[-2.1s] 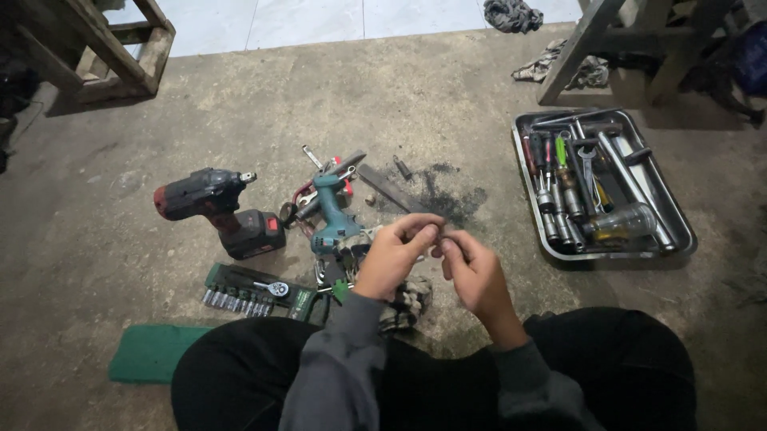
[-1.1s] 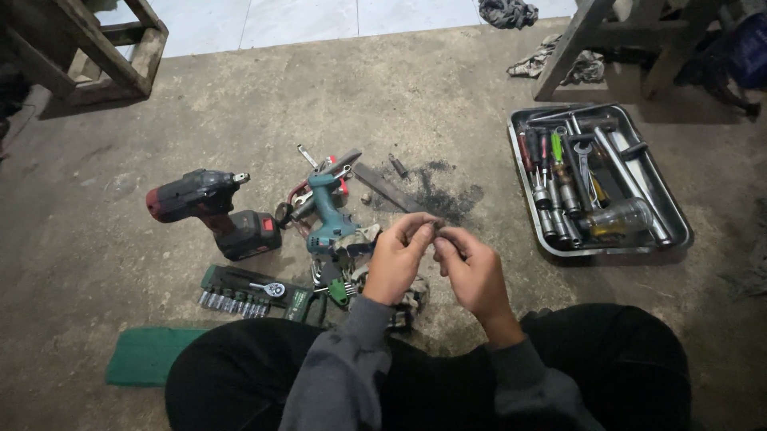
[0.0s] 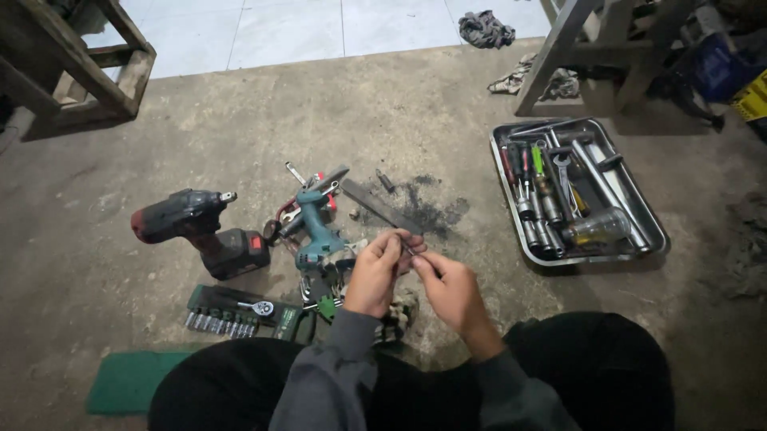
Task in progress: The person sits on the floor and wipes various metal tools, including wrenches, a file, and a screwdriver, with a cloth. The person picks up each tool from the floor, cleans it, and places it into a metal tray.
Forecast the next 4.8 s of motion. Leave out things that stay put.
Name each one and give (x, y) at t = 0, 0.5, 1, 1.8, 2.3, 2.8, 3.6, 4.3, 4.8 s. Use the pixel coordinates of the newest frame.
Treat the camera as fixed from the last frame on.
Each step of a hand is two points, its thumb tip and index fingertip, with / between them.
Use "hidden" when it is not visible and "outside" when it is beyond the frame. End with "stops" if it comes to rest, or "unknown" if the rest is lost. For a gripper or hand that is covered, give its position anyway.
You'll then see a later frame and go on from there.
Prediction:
thin metal tool: (410, 250) (414, 248) (412, 249) (415, 261) (418, 259) (414, 257) (560, 191) (543, 185) hidden
left hand: (395, 238)/(410, 235) (391, 237)/(407, 229) (393, 240)/(404, 239) (387, 228)/(417, 228) (391, 234)/(410, 231) (396, 231)/(419, 233) (397, 255)/(406, 267) (413, 274)/(415, 282) (431, 305)/(424, 301)
right hand: (419, 260)/(417, 256) (423, 258)/(417, 266) (420, 257)/(414, 258) (427, 256)/(421, 272) (427, 254)/(418, 268) (424, 259)/(415, 269) (558, 197)/(557, 194) (541, 187)/(548, 183) (441, 198)/(445, 194)

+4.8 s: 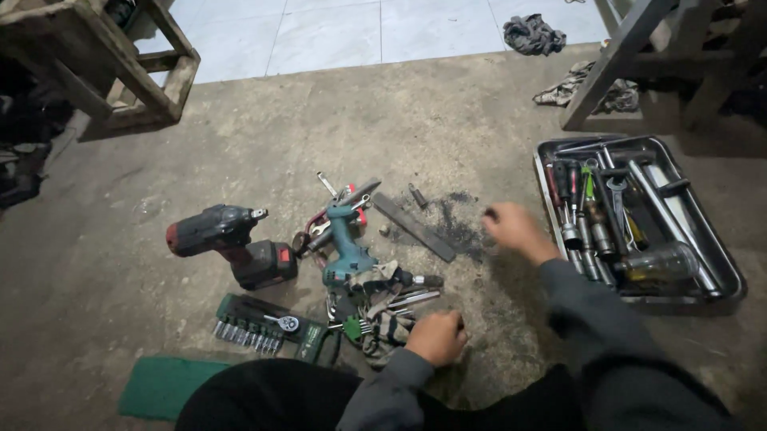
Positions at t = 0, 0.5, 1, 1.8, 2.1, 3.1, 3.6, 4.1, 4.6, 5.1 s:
flat metal file: (413, 227) (405, 224) (421, 227) (458, 229) (473, 229) (395, 259) (378, 257) (388, 255) (378, 248) (405, 232)
dirty patterned cloth: (391, 333) (391, 333) (391, 333) (402, 314) (412, 309) (422, 321) (421, 323) (430, 309) (420, 297) (427, 300)
left hand: (466, 333)/(458, 327) (466, 340)/(451, 329) (451, 327)/(440, 327) (411, 294)/(405, 291) (393, 259)/(405, 265) (396, 271)/(412, 278) (390, 264)/(403, 277) (406, 262)/(416, 269) (397, 263)/(406, 265) (417, 269)/(414, 274)
right hand: (483, 219)/(488, 214) (435, 258)/(438, 242) (449, 238)/(442, 241) (493, 274)/(473, 270) (483, 276)/(478, 288) (438, 298)/(428, 305) (440, 301)/(436, 298) (452, 283)/(441, 275) (417, 310)/(419, 287) (449, 282)/(450, 288)

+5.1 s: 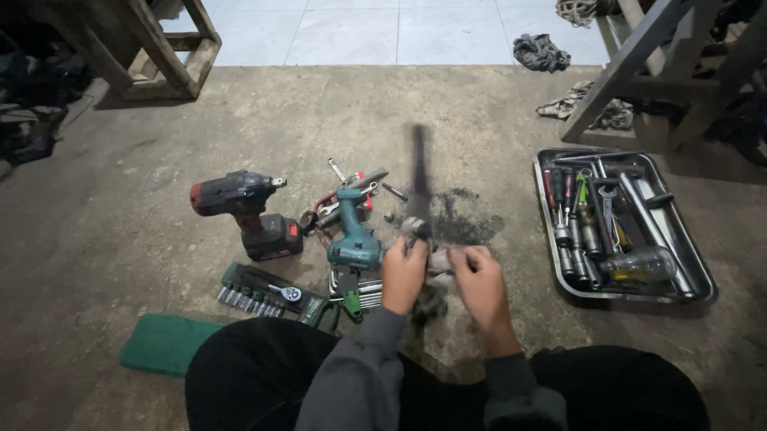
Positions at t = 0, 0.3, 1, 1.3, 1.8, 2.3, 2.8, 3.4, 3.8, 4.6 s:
flat metal file: (419, 198) (421, 205) (496, 206) (478, 217) (441, 221) (418, 281) (524, 228) (641, 214) (634, 201) (627, 211)
dirty patterned cloth: (430, 266) (439, 268) (439, 260) (434, 258) (429, 238) (384, 232) (414, 269) (431, 310) (425, 315) (406, 313)
left hand: (422, 241)/(418, 246) (436, 255)/(437, 235) (458, 279)/(459, 263) (409, 227)/(414, 242) (450, 257)/(442, 247) (395, 222)/(384, 216) (369, 229)/(391, 230) (460, 295)/(453, 304) (473, 325)/(452, 324) (463, 331)/(457, 327)
right hand: (451, 252)/(450, 259) (468, 248)/(462, 235) (475, 237)/(459, 237) (490, 243)/(473, 244) (471, 252)/(450, 272) (436, 305)/(431, 325) (567, 274)/(561, 276) (642, 227)/(663, 216) (613, 221)/(632, 198) (396, 191)/(402, 186)

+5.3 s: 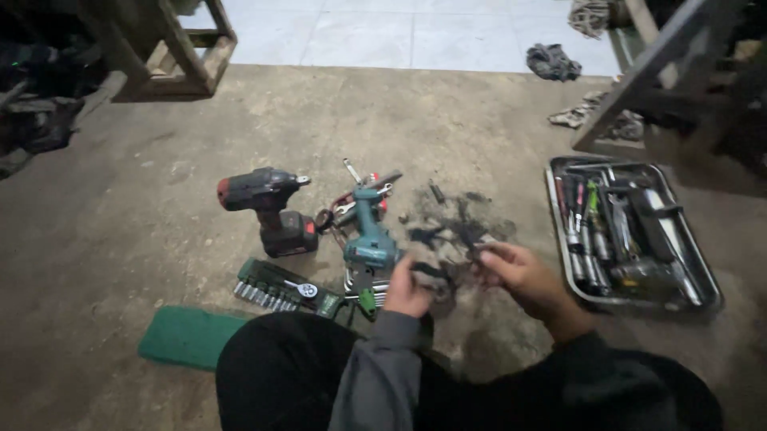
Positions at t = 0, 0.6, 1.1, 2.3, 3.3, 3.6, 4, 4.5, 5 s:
dirty patterned cloth: (446, 261) (462, 296) (464, 294) (485, 308) (497, 298) stops
short dark screwdriver bit: (478, 250) (458, 306) (477, 296) hidden hidden hidden hidden hidden hidden
left hand: (422, 255)/(433, 245) (457, 276)/(462, 260) (457, 276)/(463, 269) (477, 281)/(486, 275) (496, 284)/(494, 278) (483, 274)/(481, 285) (504, 292)/(493, 290) (498, 295)/(494, 294) (497, 288)/(494, 295)
right hand: (485, 255)/(474, 255) (470, 305)/(463, 300) (474, 296)/(473, 298) (506, 277)/(499, 258) (513, 268)/(508, 272) (517, 266)/(511, 261) (513, 271)/(507, 271) (509, 267)/(505, 277) (511, 265)/(503, 264)

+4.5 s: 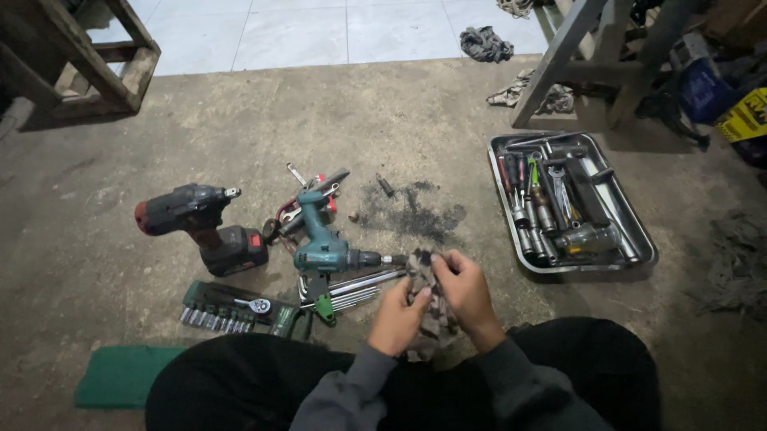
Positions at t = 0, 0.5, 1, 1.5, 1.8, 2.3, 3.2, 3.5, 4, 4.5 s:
dirty patterned cloth: (429, 299) (428, 294) (421, 296) (411, 291) (411, 291) (413, 289) (419, 287) (423, 294) (420, 292) (410, 296)
left hand: (427, 289)/(425, 288) (426, 283)/(426, 289) (409, 275)/(412, 287) (408, 274)/(400, 266) (418, 282)/(403, 276) (411, 274)/(401, 269) (411, 274)/(405, 264) (421, 283)/(410, 267) (410, 279)/(402, 262) (402, 280)/(397, 263)
right hand: (434, 259)/(433, 270) (433, 258)/(426, 258) (427, 263)/(422, 255) (428, 282)/(411, 264) (425, 287)/(407, 268) (428, 269)/(421, 260) (431, 259)/(428, 252) (429, 261)/(431, 244) (437, 249)/(422, 254) (424, 261)/(423, 282)

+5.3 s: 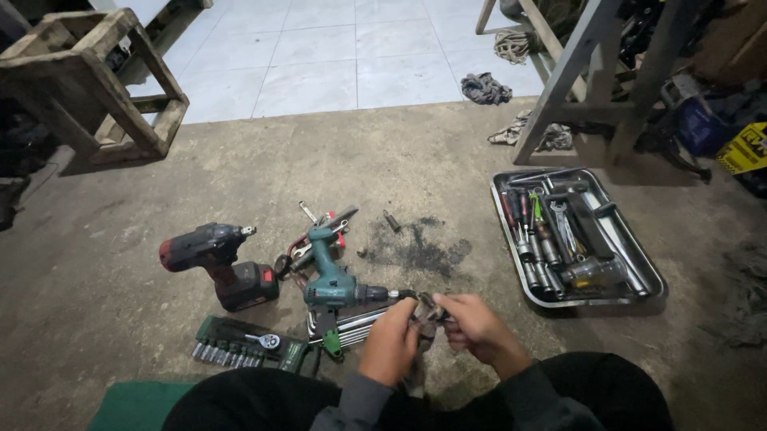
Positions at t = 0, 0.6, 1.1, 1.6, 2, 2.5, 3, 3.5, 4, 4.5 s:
dirty patterned cloth: (423, 329) (418, 323) (422, 325) (419, 338) (422, 332) (425, 333) (422, 339) (408, 322) (406, 307) (404, 328)
short dark screwdriver bit: (439, 316) (428, 302) hidden hidden hidden hidden hidden hidden hidden hidden
left hand: (415, 323)/(412, 301) (414, 322)/(407, 305) (416, 326)/(408, 307) (416, 320)/(412, 318) (415, 315)/(411, 321) (424, 322)/(423, 310) (412, 319)/(410, 309) (393, 302)/(401, 307) (401, 309)/(399, 300) (377, 293)/(377, 306)
right hand: (438, 297)/(443, 313) (428, 305)/(424, 313) (429, 303)/(428, 316) (428, 303)/(426, 312) (432, 295)/(428, 309) (433, 296)/(434, 301) (435, 299)/(441, 301) (426, 303)/(427, 302) (424, 308)/(420, 300) (417, 312)/(409, 311)

